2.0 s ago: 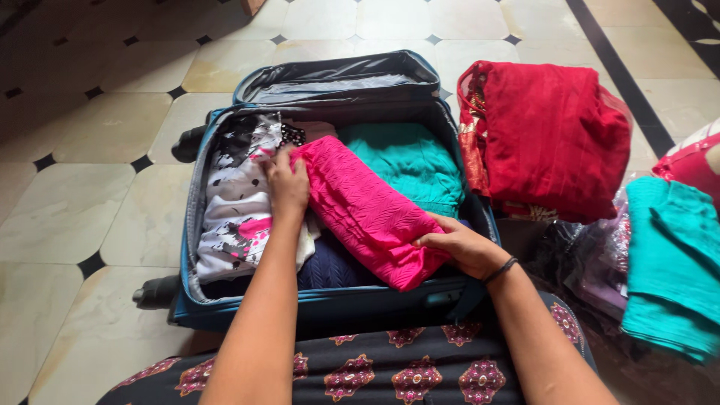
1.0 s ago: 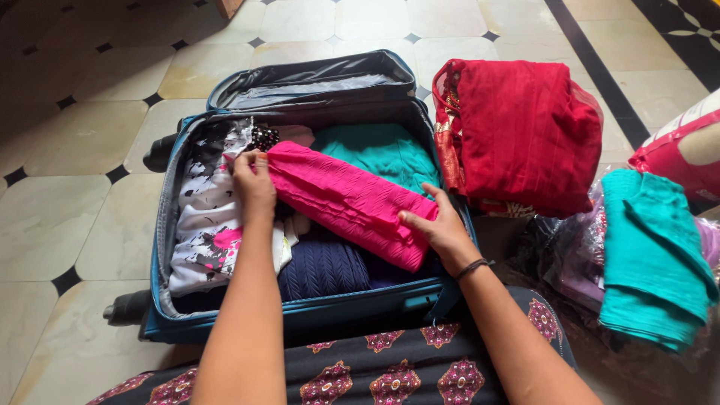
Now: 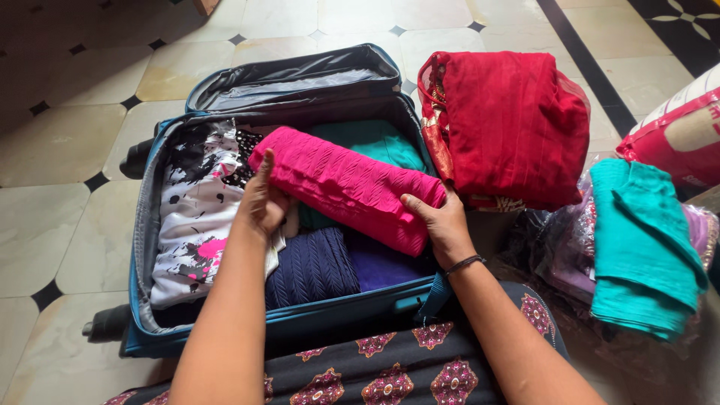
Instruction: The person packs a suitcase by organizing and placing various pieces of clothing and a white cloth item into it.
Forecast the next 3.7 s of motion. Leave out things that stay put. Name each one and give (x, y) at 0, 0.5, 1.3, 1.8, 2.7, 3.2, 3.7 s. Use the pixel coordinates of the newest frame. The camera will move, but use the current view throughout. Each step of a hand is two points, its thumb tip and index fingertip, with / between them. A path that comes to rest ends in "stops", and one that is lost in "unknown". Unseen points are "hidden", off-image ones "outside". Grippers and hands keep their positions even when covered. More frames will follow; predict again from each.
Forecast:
folded pink textured garment: (347, 189) (359, 169) (606, 214) (612, 262) (527, 165) (502, 156) (427, 173)
bundle of teal cloth and plastic-wrapped clothes: (641, 247) (641, 247) (641, 247) (704, 242) (604, 113) (640, 96) (605, 74)
left hand: (268, 155)/(286, 153) (291, 137)/(295, 131) (582, 128)/(575, 124) (612, 234)/(592, 197) (521, 140)/(515, 117) (487, 128)/(485, 111) (404, 141)/(411, 136)
right hand: (405, 197)/(411, 180) (433, 186)/(437, 165) (645, 296)/(655, 269) (670, 331)/(718, 311) (596, 184)/(581, 158) (597, 176)/(599, 137) (527, 105)/(526, 109)

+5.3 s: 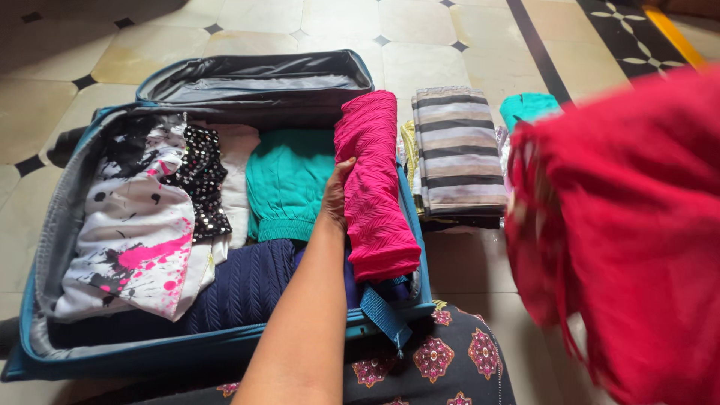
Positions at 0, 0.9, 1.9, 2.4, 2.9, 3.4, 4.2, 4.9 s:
folded pink textured garment: (374, 187) (385, 182) (538, 284) (540, 298) stops
folded red garment with gold trim: hidden (554, 306) (599, 314) stops
teal garment with elastic waistband: (292, 183) (292, 183) (292, 183) (292, 183) (292, 183) (292, 183) (292, 183) (320, 186)
left hand: (350, 161)/(365, 158) (364, 152)/(378, 150) (510, 270)/(516, 218) (356, 257)/(378, 227) (244, 266)/(232, 230) (238, 271)/(234, 236) (262, 261)/(257, 252) (273, 202)/(270, 195)

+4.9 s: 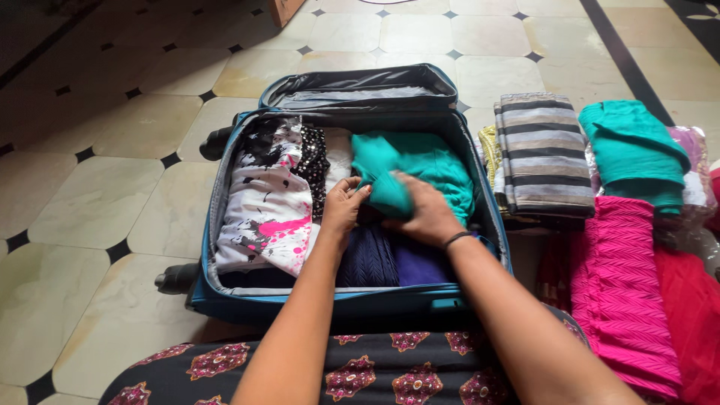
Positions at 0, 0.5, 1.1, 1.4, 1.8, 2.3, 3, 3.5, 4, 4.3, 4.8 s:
teal garment with elastic waistband: (412, 174) (438, 158) (411, 169) (406, 179) (403, 179) (405, 171) (402, 180) stops
left hand: (368, 187)/(363, 183) (349, 187)/(353, 180) (357, 174)/(379, 178) (372, 198)/(369, 197) (366, 205)/(361, 172) (341, 180)/(336, 166) (352, 203)/(357, 178) (368, 197)/(353, 174) stops
right hand: (394, 214)/(408, 173) (453, 166)/(450, 160) (402, 204)/(400, 191) (400, 195)/(390, 181) (431, 181)/(452, 162) (403, 209)/(390, 173) (401, 198)/(413, 174) (404, 194)/(420, 164) (405, 199)/(416, 172) (404, 216)/(408, 209) (467, 134)/(445, 134)

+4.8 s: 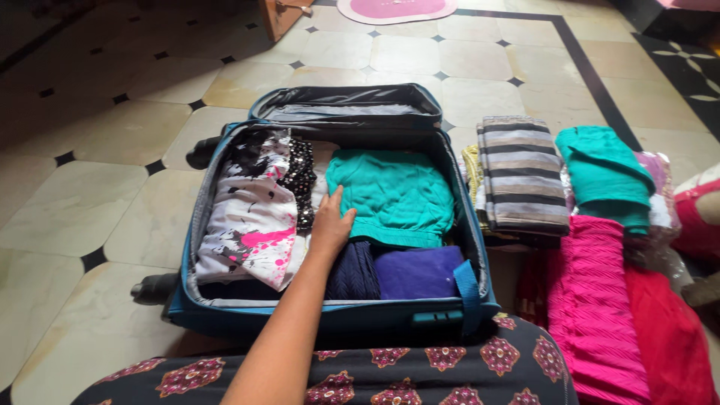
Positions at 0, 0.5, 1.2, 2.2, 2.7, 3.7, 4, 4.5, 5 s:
left hand: (354, 211)/(339, 186) (354, 209)/(338, 183) (353, 214)/(346, 194) (354, 227)/(347, 207) (260, 208)/(229, 186) (290, 187)/(274, 161) (302, 194)/(271, 162) (340, 182)/(344, 195) (325, 170)/(369, 182)
right hand: (445, 151)/(425, 151) (430, 138)/(419, 136) (375, 236)/(372, 210) (439, 223)/(430, 214) (411, 246)/(416, 223) (412, 235)/(419, 223) (407, 234)/(415, 220) (383, 200)/(397, 176) (366, 223)/(383, 179)

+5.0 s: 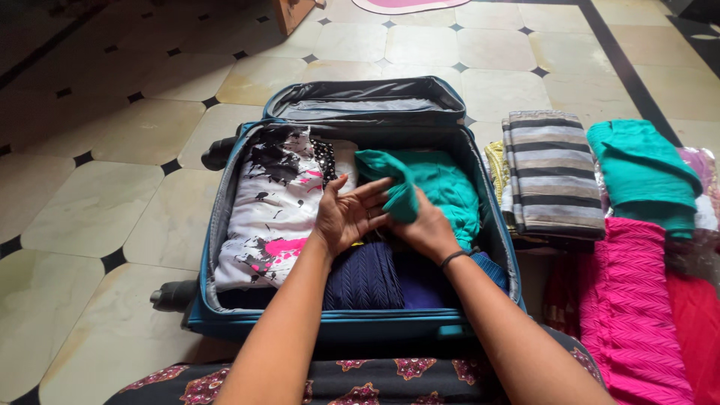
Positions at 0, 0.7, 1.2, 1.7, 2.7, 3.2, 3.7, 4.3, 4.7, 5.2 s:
teal garment with elastic waistband: (422, 191) (422, 180) (409, 198) (402, 200) (457, 208) (456, 198) (408, 199) (401, 197) (390, 199) (379, 199)
left hand: (345, 174)/(392, 186) (342, 176)/(370, 187) (370, 204)/(373, 198) (357, 201)/(360, 188) (405, 199)/(393, 209) (397, 195)/(408, 192) (375, 201)/(361, 193) (359, 202)/(344, 191) (343, 198)/(349, 182) (325, 203)/(336, 174)
right hand: (388, 230)/(406, 182) (465, 175)/(437, 172) (401, 206)/(400, 179) (442, 186)/(460, 174) (501, 182)/(478, 164) (496, 174)/(464, 160) (469, 180)/(442, 181) (452, 194)/(439, 192) (444, 200)/(438, 179) (430, 201)/(419, 182)

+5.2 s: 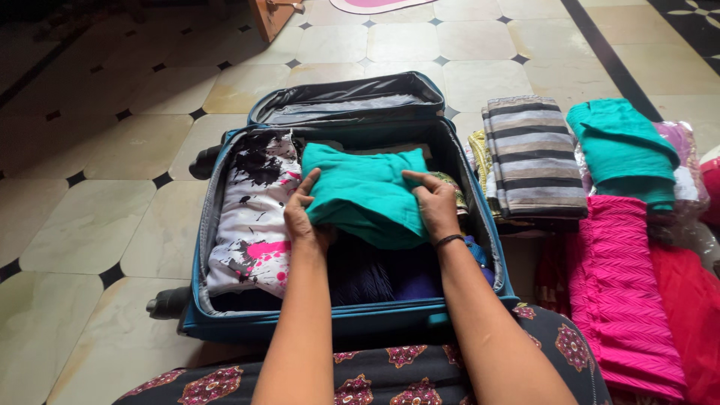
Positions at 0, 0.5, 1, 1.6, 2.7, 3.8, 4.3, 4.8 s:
teal garment with elastic waistband: (364, 194) (357, 192) (359, 186) (467, 201) (542, 146) (533, 152) stops
left hand: (312, 200)/(322, 172) (294, 185)/(307, 162) (308, 181)/(307, 151) (412, 191)/(421, 153) (499, 176)/(508, 148) (507, 212)/(505, 180) (406, 265)/(402, 245) (427, 303)/(404, 307)
right hand: (415, 193)/(403, 175) (417, 190)/(399, 176) (417, 188)/(400, 173) (533, 199)/(512, 179) (596, 184)/(607, 161) (523, 224)/(535, 189) (482, 224)/(489, 211) (431, 288)/(442, 299)

